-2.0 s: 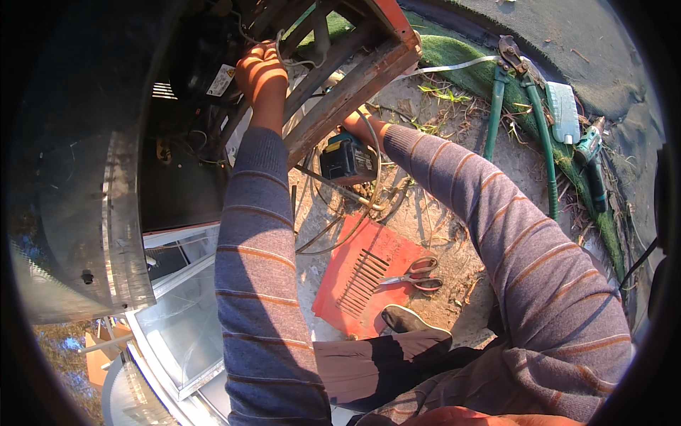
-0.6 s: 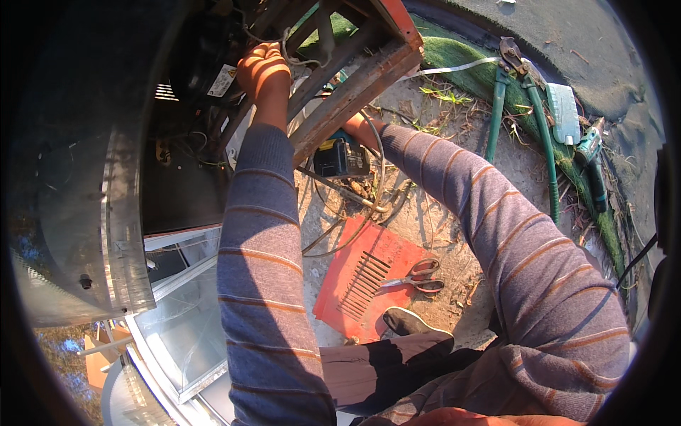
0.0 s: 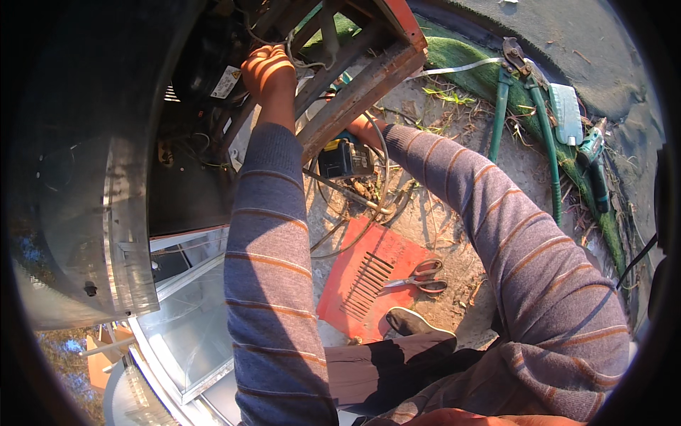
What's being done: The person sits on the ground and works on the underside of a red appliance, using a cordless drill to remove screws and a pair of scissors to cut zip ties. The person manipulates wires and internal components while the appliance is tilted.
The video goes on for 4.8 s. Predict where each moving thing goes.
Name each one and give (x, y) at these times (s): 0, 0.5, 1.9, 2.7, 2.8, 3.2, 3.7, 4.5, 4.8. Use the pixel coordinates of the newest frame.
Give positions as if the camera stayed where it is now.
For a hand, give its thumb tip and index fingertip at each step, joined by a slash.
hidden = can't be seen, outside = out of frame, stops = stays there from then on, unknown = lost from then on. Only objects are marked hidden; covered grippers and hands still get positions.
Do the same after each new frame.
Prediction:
teal cordless impact drill with black battery: (346, 136) (364, 148) (456, 165) (587, 123) (588, 114) (586, 126) (595, 132) stops
left hand: (278, 47)/(276, 50) (280, 58)/(276, 57) (199, 60)/(197, 58) (280, 237)/(276, 228) (283, 234)/(287, 227) (302, 233)/(311, 231) (297, 225)/(307, 219) (302, 231)/(308, 224) (294, 241)/(308, 243)
right hand: (324, 131)/(326, 127) (340, 142)/(342, 134) (439, 166)/(447, 165) (576, 107)/(577, 104) (581, 100)/(581, 98) (583, 109)/(589, 109) (479, 87)/(494, 76) (476, 103)/(489, 104) (477, 100)/(485, 103)

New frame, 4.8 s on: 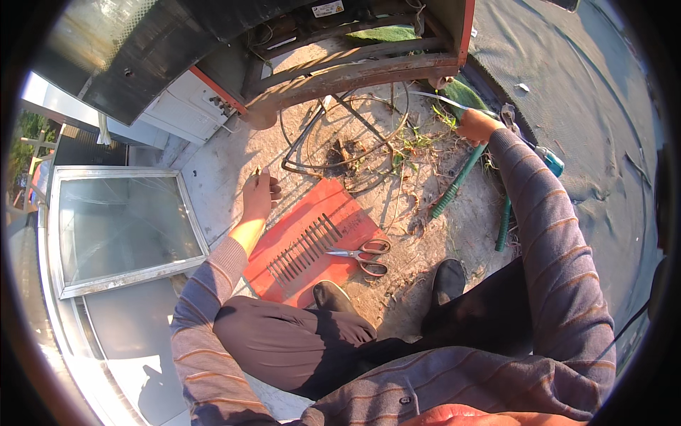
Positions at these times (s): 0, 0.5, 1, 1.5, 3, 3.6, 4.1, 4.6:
left hand: (268, 169)/(276, 180) (313, 205)/(310, 207) (308, 210)/(305, 211) (317, 222)/(315, 226) (332, 152)/(336, 152) (336, 170)/(335, 164) (343, 182)/(344, 165) (342, 184)/(347, 163)
right hand: (466, 135)/(471, 140) (460, 134)/(473, 140) (453, 129)/(457, 131) (451, 129)/(452, 130) (448, 133)/(450, 136) (356, 80)/(361, 84) (364, 9)/(369, 11) outside

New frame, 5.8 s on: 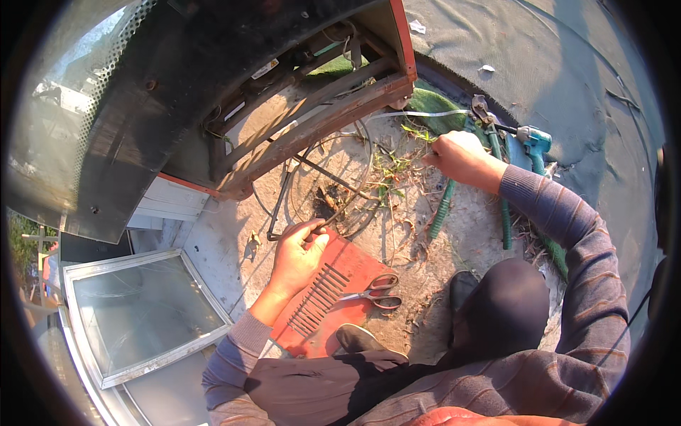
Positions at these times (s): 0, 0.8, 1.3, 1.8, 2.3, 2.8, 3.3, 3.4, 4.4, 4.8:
left hand: (326, 239)/(322, 224) (327, 233)/(325, 223) (330, 236)/(328, 221) (333, 235)/(328, 221) (328, 239)/(329, 221) (327, 238)/(324, 225) (324, 236)/(322, 225) (324, 235)/(322, 226) (342, 221)/(340, 219) (343, 220)/(341, 220)
right hand: (432, 162)/(439, 157) (299, 44)/(300, 49) (319, 54)/(313, 44) (301, 52)/(302, 43) (303, 42)/(308, 40) (295, 104)/(301, 92) (353, 232)/(347, 217) (358, 242)/(350, 227) (372, 288)/(377, 276) (376, 286)/(376, 278)

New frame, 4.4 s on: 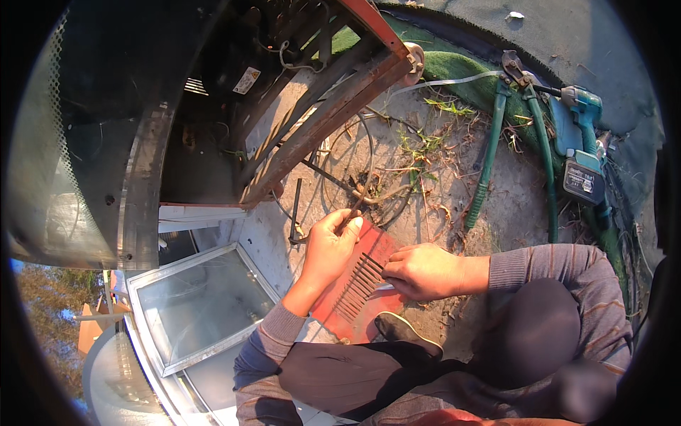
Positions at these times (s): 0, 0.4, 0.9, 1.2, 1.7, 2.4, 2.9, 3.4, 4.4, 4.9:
large scissors with dark loop handles: (387, 288) (387, 288) (387, 288) (387, 288) (387, 288) (387, 288) (387, 288) (387, 288) (378, 324) (277, 84)
left hand: (360, 222)/(361, 217) (360, 221)/(360, 220) (360, 220)/(351, 235) (358, 220)/(357, 232) (355, 221)/(358, 224) (353, 214)/(349, 229) (365, 225)/(352, 203) (428, 356)/(422, 334) (264, 212)/(272, 209) (298, 205)/(307, 199)
right hand: (392, 290)/(399, 277) (396, 287)/(398, 279) (407, 289)/(412, 282) (421, 293)/(423, 289) (423, 288)/(419, 281) (465, 249)/(470, 245) (491, 183)/(494, 181) (461, 225)/(461, 220) (400, 327)/(392, 310) (258, 109)/(279, 97)

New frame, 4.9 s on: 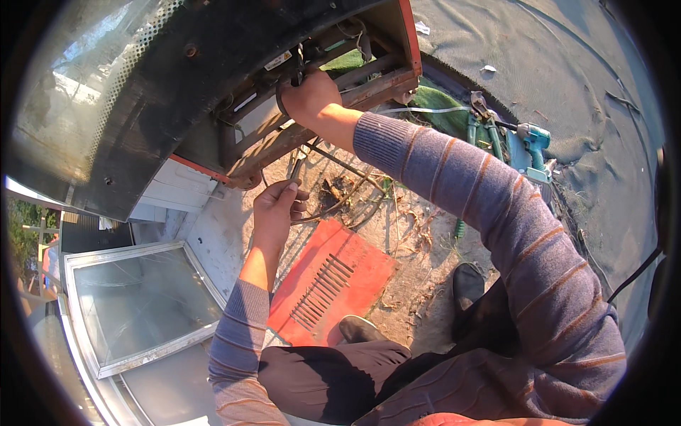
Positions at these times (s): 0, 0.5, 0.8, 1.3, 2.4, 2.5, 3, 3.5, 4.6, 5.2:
large scissors with dark loop handles: (296, 72) (292, 47) (291, 48) (284, 57) (290, 50) (292, 50) (308, 52) (317, 61) (330, 58) (319, 57)
left hand: (290, 185)/(298, 183) (277, 183)/(283, 179) (259, 120)/(267, 120) (271, 80)/(268, 84) (299, 65)/(258, 55) (289, 68)/(264, 63) (312, 68)/(296, 64) (350, 61)/(351, 82) (375, 58)/(372, 72) (351, 67)/(358, 87)
right hand: (284, 83)/(300, 82) (272, 55)/(283, 71) (267, 65)/(280, 68) (265, 58)/(270, 61) (268, 47)/(261, 52) (270, 52)/(269, 55) (293, 63)/(305, 70) (305, 65)/(319, 71) (321, 63)/(322, 58) (309, 59)/(321, 59)

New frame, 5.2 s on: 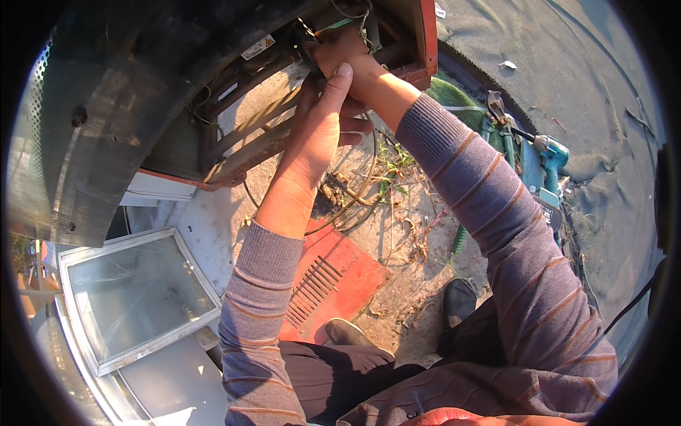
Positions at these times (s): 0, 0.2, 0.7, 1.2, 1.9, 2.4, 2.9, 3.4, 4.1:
large scissors with dark loop handles: (308, 45) (303, 43) (305, 43) (289, 206) (424, 261) (424, 265) (422, 262) (430, 269) (430, 269)
left hand: (344, 63)/(354, 83) (332, 61)/(345, 81) (288, 84)/(306, 103) (204, 175)/(243, 165) (278, 209)/(275, 198) (306, 221)/(302, 211) (314, 236)/(308, 224) (326, 231)/(315, 219) (319, 193)/(314, 180)
right hand: (297, 45)/(314, 43) (292, 52)/(310, 51) (289, 53)/(296, 53) (309, 233)/(296, 205) (430, 273)/(423, 260) (437, 267)/(432, 258) (430, 272)/(428, 265) (418, 214)/(413, 206) (397, 127)/(395, 122)

